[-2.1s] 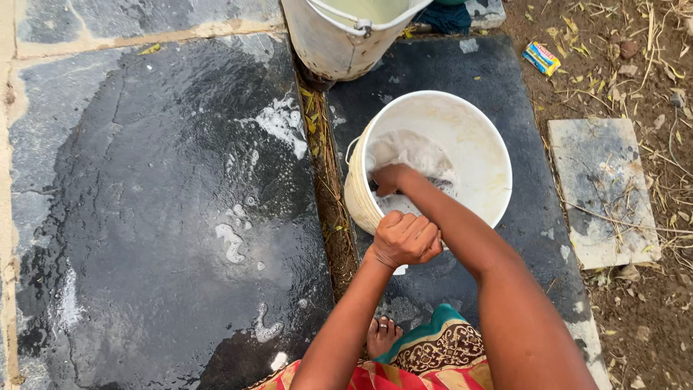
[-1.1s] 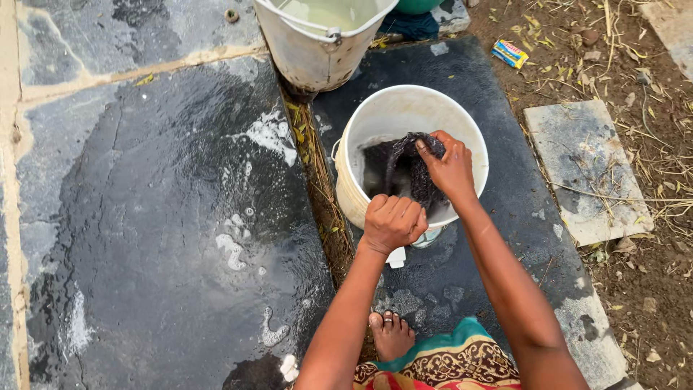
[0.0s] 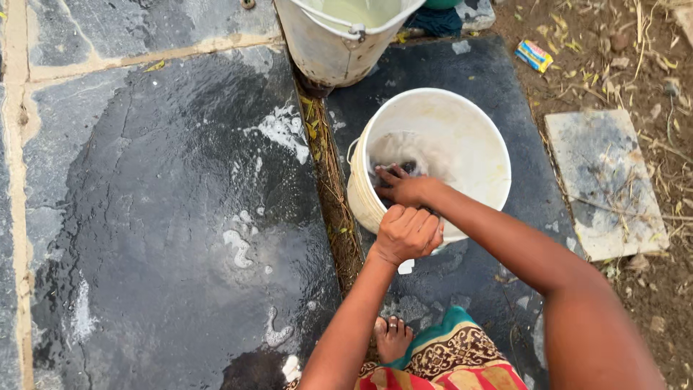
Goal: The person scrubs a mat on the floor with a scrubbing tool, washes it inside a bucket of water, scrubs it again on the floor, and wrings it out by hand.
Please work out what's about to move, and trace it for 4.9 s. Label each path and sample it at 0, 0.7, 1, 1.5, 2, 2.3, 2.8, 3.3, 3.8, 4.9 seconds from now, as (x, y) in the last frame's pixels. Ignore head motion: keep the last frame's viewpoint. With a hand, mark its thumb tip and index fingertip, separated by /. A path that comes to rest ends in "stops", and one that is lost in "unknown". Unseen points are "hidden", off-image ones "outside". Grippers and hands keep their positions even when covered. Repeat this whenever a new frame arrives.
dark oval woven mat: (403, 170) (402, 183) (424, 173) (483, 187) (534, 193) (487, 172) (271, 192) (158, 176) (231, 224) (222, 223)
left hand: (440, 221)/(425, 228) (441, 222)/(427, 230) (442, 212)/(437, 203) (429, 193)/(396, 126) (423, 131)/(451, 102) (426, 47)/(415, 9) (94, 165)/(33, 149) (65, 198)/(63, 207) (232, 320)/(231, 311) (295, 283)/(238, 252)
right hand: (388, 202)/(373, 189) (394, 163)/(403, 160) (466, 148)/(477, 148) (594, 180)/(575, 175) outside outside (496, 198)/(488, 168) (311, 131)/(301, 121) (343, 254)/(330, 250) (546, 181)/(565, 160)

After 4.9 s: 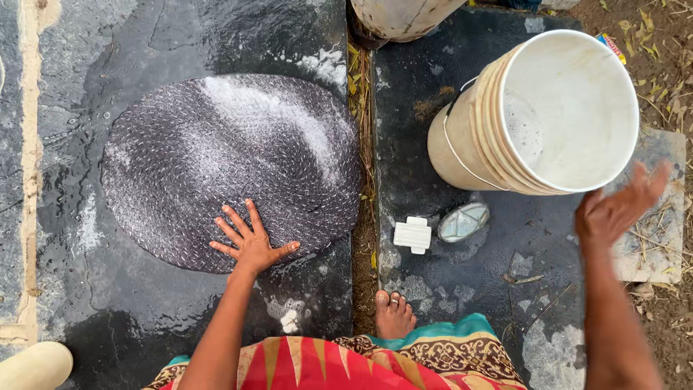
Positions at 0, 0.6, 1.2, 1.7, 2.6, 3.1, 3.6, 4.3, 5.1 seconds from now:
pale oval scrub brush: (463, 222) (463, 222) (438, 206) (232, 222) (282, 171) (240, 213) (275, 142) (280, 173) (237, 196)
left hand: (300, 245)/(245, 202) (302, 246)/(246, 203) (285, 252)/(230, 214) (267, 248)/(189, 220) (269, 251)/(195, 222) (270, 249)/(195, 221) (272, 248)/(197, 222) (269, 252)/(197, 225) (270, 253)/(198, 226)
right hand: (591, 192)/(616, 173) (429, 220)/(451, 199) (430, 226)/(447, 190) (267, 244)/(245, 212) (310, 184)/(293, 171) (268, 227)/(239, 210) (297, 157)/(283, 134) (300, 192)/(284, 173) (266, 216)/(240, 189)

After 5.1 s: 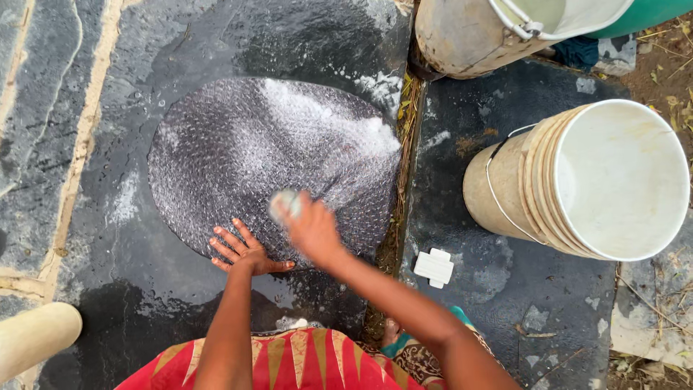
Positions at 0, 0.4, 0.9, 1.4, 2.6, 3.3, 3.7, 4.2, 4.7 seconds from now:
pale oval scrub brush: (287, 207) (352, 165) (351, 164) (349, 167) (353, 166) (346, 171) (367, 167) (368, 130) (340, 159)
left hand: (294, 265)/(234, 223) (291, 265)/(227, 224) (258, 289)/(229, 275) outside/(165, 389) (388, 316)/(407, 317) (262, 237)/(236, 221) (264, 249)/(236, 195) (266, 252)/(236, 196) (264, 241)/(239, 195)
right hand: (301, 230)/(285, 199) (346, 193)/(341, 159) (348, 191)/(342, 152) (348, 192)/(340, 154) (350, 191)/(342, 153) (348, 202)/(338, 166) (370, 186)/(357, 155) (360, 157)/(363, 118) (339, 183)/(326, 154)

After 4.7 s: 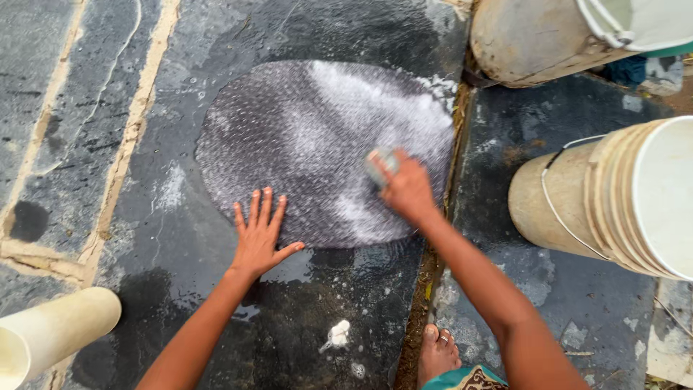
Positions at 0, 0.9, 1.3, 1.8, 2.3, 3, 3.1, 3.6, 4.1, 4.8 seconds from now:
pale oval scrub brush: (382, 166) (428, 133) (334, 192) (396, 149) (376, 169) (332, 154) (334, 154) (340, 160) (340, 158) (329, 154)
left hand: (303, 245)/(281, 196) (302, 232)/(284, 193) (286, 218)/(271, 192) (286, 219)/(271, 192) (284, 225)/(269, 197) (288, 224)/(274, 197) (290, 224)/(275, 196) (194, 335)/(185, 327) (159, 340)/(150, 334) (182, 319)/(179, 305)
right hand: (379, 190)/(369, 160) (414, 160)/(426, 121) (344, 214)/(332, 180) (382, 174)/(394, 138) (367, 197)/(362, 163) (327, 175)/(307, 144) (327, 175)/(308, 146) (327, 177)/(313, 148) (328, 174)/(313, 143) (330, 176)/(303, 144)

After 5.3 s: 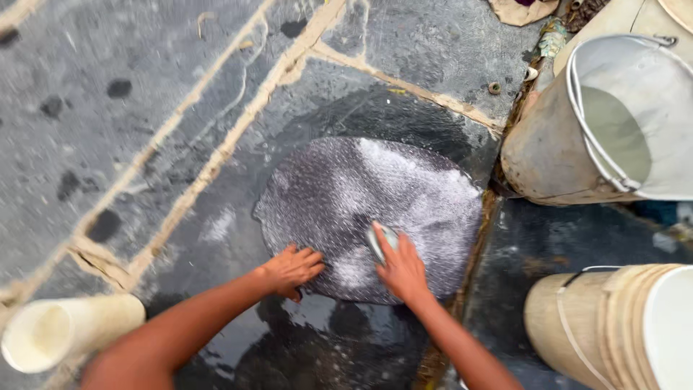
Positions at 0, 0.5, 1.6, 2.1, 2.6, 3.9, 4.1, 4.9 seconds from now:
dark oval woven mat: (369, 219) (393, 196) (380, 202) (373, 210) stops
pale oval scrub brush: (383, 242) (444, 206) (325, 233) (389, 166) (361, 172) (390, 151) (290, 190) (385, 168)
left hand: (298, 301)/(321, 266) (292, 263)/(310, 244) (310, 258)/(312, 251) (300, 265)/(309, 255) (307, 271)/(283, 214) (302, 275)/(282, 217) stops
right hand: (382, 268)/(378, 229) (424, 228)/(440, 196) (328, 251)/(314, 226) (378, 186)/(381, 152) (360, 187)/(353, 167) (380, 161)/(391, 144) (302, 208)/(290, 175) (379, 184)/(388, 161)

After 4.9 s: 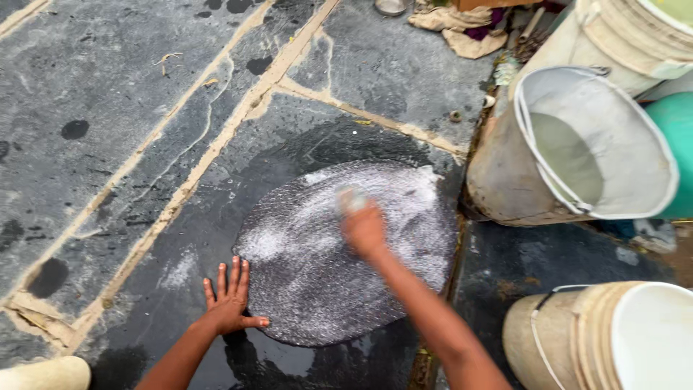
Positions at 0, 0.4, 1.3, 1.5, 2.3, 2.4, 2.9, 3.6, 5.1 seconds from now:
dark oval woven mat: (344, 252) (344, 252) (338, 257) (340, 247) (336, 288) (337, 284) (343, 306) stops
pale oval scrub brush: (353, 204) (371, 248) (370, 302) (371, 278) (356, 289) (351, 307) (381, 222) (389, 245) (384, 218)
left hand: (269, 327)/(246, 264) (271, 325)/(245, 268) (262, 337)/(268, 306) (263, 314)/(272, 303) (355, 336)/(350, 339) (343, 332)/(340, 329) (322, 316)/(317, 287) (351, 368)/(349, 324) (285, 381)/(263, 296)
right hand: (347, 220)/(355, 197) (376, 268)/(363, 242) (381, 326)/(357, 301) (380, 302)/(358, 276) (369, 306)/(350, 275) (362, 322)/(342, 292) (376, 248)/(372, 213) (392, 267)/(377, 234) (386, 239)/(376, 219)

